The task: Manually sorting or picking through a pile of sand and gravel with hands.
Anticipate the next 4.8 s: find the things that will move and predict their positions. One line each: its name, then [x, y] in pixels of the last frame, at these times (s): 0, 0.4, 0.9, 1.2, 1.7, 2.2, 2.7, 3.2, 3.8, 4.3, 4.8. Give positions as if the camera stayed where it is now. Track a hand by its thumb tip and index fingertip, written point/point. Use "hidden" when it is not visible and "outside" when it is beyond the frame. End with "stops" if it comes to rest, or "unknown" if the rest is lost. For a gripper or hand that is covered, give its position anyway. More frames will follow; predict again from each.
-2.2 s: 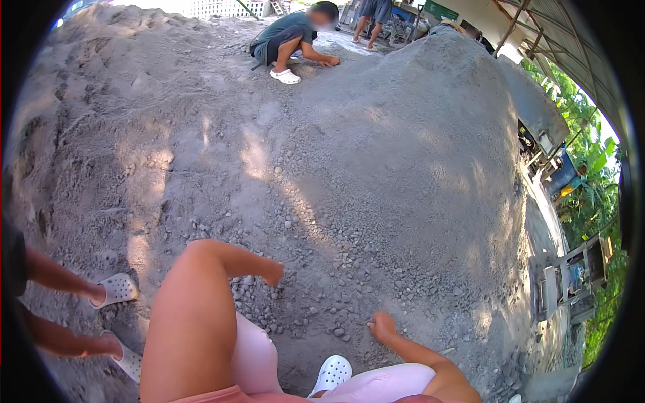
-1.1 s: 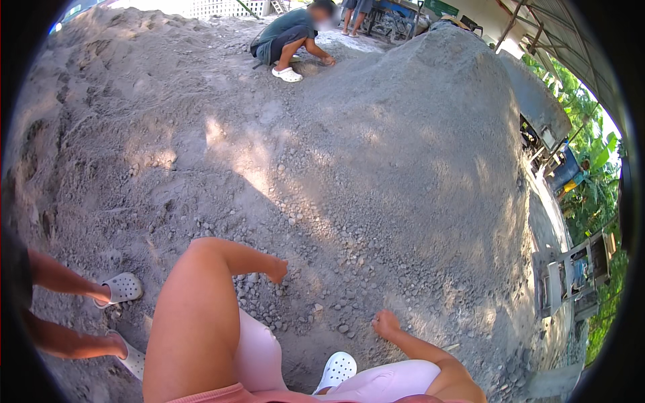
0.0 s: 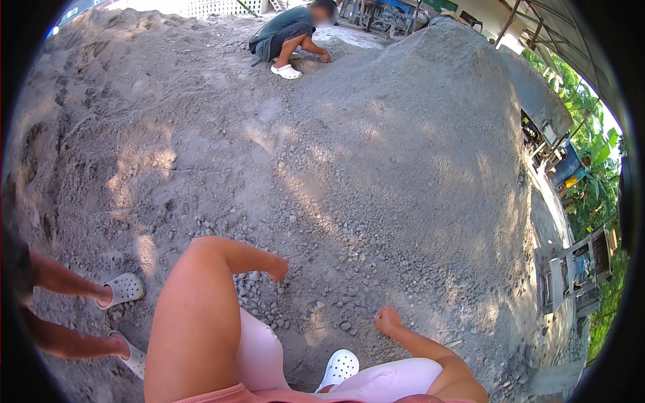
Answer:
right hand: [375, 318]/[379, 316] [375, 319]/[379, 317] [378, 320]/[382, 318] [376, 319]/[380, 317] [375, 318]/[380, 316] [378, 318]/[385, 303] [383, 318]/[381, 309] [384, 320]/[383, 313] [383, 325]/[385, 315] stops

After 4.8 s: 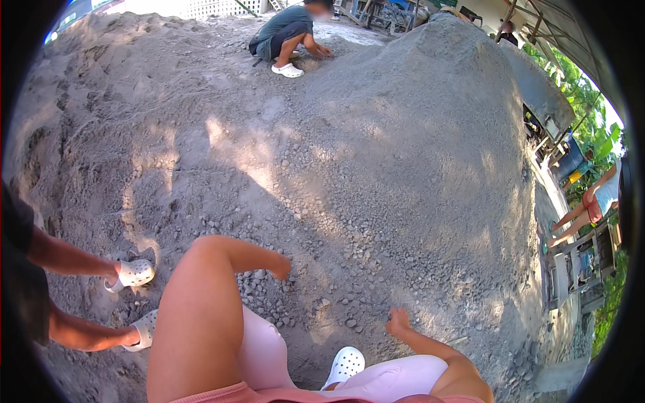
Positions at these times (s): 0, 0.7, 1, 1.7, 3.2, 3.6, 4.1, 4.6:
handful of small gray stones: hidden [353, 311] [349, 312] [356, 304] hidden hidden hidden [343, 230]
left hand: [283, 280]/[277, 274] [279, 295]/[275, 288] [283, 296]/[275, 290] [349, 300]/[341, 299] [338, 270]/[350, 256] [339, 245]/[340, 235] [339, 311]/[343, 299] [238, 267]/[230, 261]
right hand: [388, 324]/[390, 315] [352, 314]/[349, 308] [355, 308]/[347, 307] [359, 292]/[347, 300] [423, 289]/[425, 286] [449, 275]/[459, 271] [444, 272]/[451, 270] [350, 225]/[345, 219]

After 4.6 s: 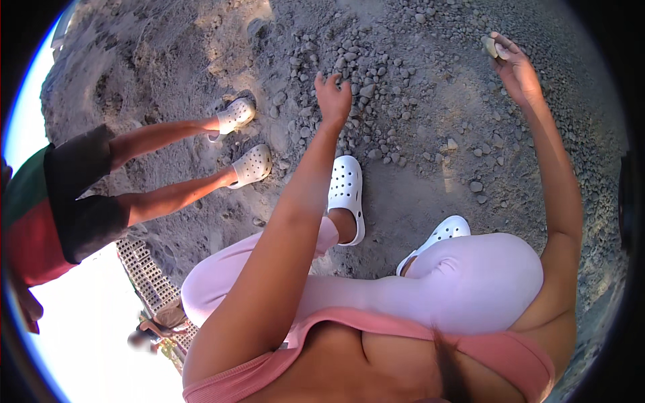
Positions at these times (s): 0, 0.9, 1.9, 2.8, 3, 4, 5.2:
handful of small gray stones: [493, 48] [460, 102] [367, 161] [410, 146] [426, 140] hidden hidden
round gray stone: [294, 179] [294, 179] hidden [407, 128] [409, 128] hidden hidden
left hand: [345, 83]/[337, 75] [285, 101]/[291, 93] [303, 184]/[304, 177] [385, 168]/[403, 135] [400, 148]/[411, 105] [363, 90]/[366, 72] [388, 125]/[403, 109]
right hand: [503, 45]/[495, 34] [453, 87]/[445, 89] [353, 143]/[356, 162] [402, 103]/[387, 124] [417, 112]/[413, 122] [526, 200]/[544, 188] [575, 283]/[581, 287]

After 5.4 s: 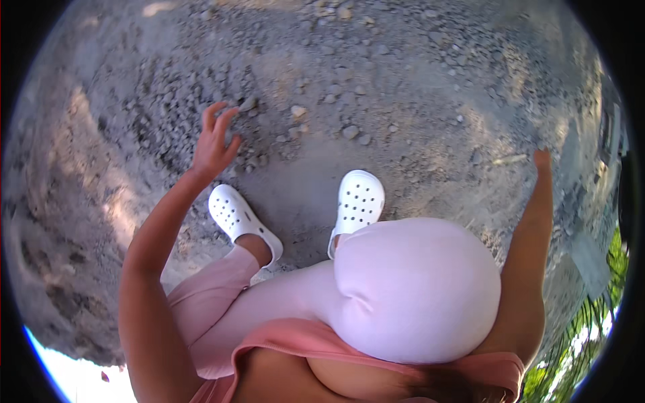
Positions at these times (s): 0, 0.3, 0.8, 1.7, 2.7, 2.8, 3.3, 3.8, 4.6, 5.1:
gray lumpy stone: hidden hidden hidden [345, 145] [297, 178] [290, 183] [302, 185] hidden hidden hidden
left hand: [233, 135]/[235, 109] [164, 146]/[157, 125] [157, 122]/[150, 105] [170, 110]/[169, 116] [242, 201]/[243, 186] [257, 200]/[261, 186] [283, 220]/[299, 206] [229, 163]/[243, 142] [252, 121]/[296, 110] [263, 128]/[270, 105]
right hand: [536, 152]/[537, 155] [510, 119]/[511, 118] [521, 132]/[527, 131] [345, 130]/[329, 136] [294, 161]/[283, 167] [286, 167]/[275, 175] [280, 169]/[267, 171] [532, 206]/[551, 191] [268, 177]/[251, 149] [370, 80]/[320, 66]

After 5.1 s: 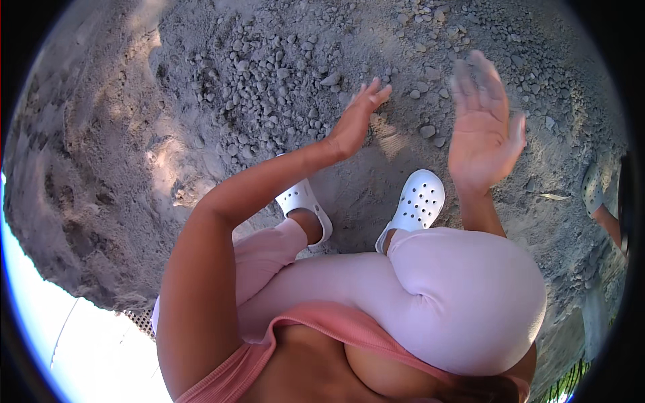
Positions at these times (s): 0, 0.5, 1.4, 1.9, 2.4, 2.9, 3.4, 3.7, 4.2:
oblong gray stone: [331, 79] [331, 79] [423, 133] hidden hidden hidden hidden hidden hidden
left hand: [383, 101]/[387, 84] [409, 167]/[429, 122] [408, 131]/[420, 129] [336, 123]/[343, 99] [315, 131]/[331, 120] [227, 72]/[233, 47] [268, 41]/[279, 27] [251, 52]/[250, 36] [243, 71]/[250, 42]
right hand: [495, 99]/[452, 68] [462, 99]/[416, 90] [438, 119]/[413, 119] [550, 256]/[552, 258] [479, 147]/[479, 135] [448, 44]/[436, 24] [280, 56]/[278, 47] [318, 60]/[314, 38] [310, 78]/[303, 57]

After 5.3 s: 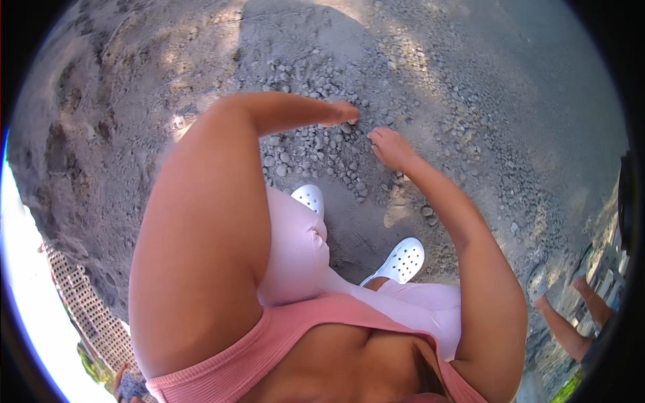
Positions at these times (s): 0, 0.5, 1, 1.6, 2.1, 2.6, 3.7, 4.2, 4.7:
left hand: [355, 119]/[349, 120] [223, 156]/[219, 153] [271, 173]/[262, 167] [315, 163]/[310, 149] [292, 148]/[291, 130] [326, 164]/[327, 154] [299, 142]/[292, 142] [317, 155]/[310, 150] [329, 158]/[315, 153]
right hand: [376, 148]/[372, 139] [340, 134]/[335, 118] [317, 146]/[305, 134] [319, 150]/[309, 141] [324, 146]/[317, 142] [325, 130]/[304, 117] [332, 149]/[304, 132] [307, 136]/[295, 126] [322, 127]/[308, 125]

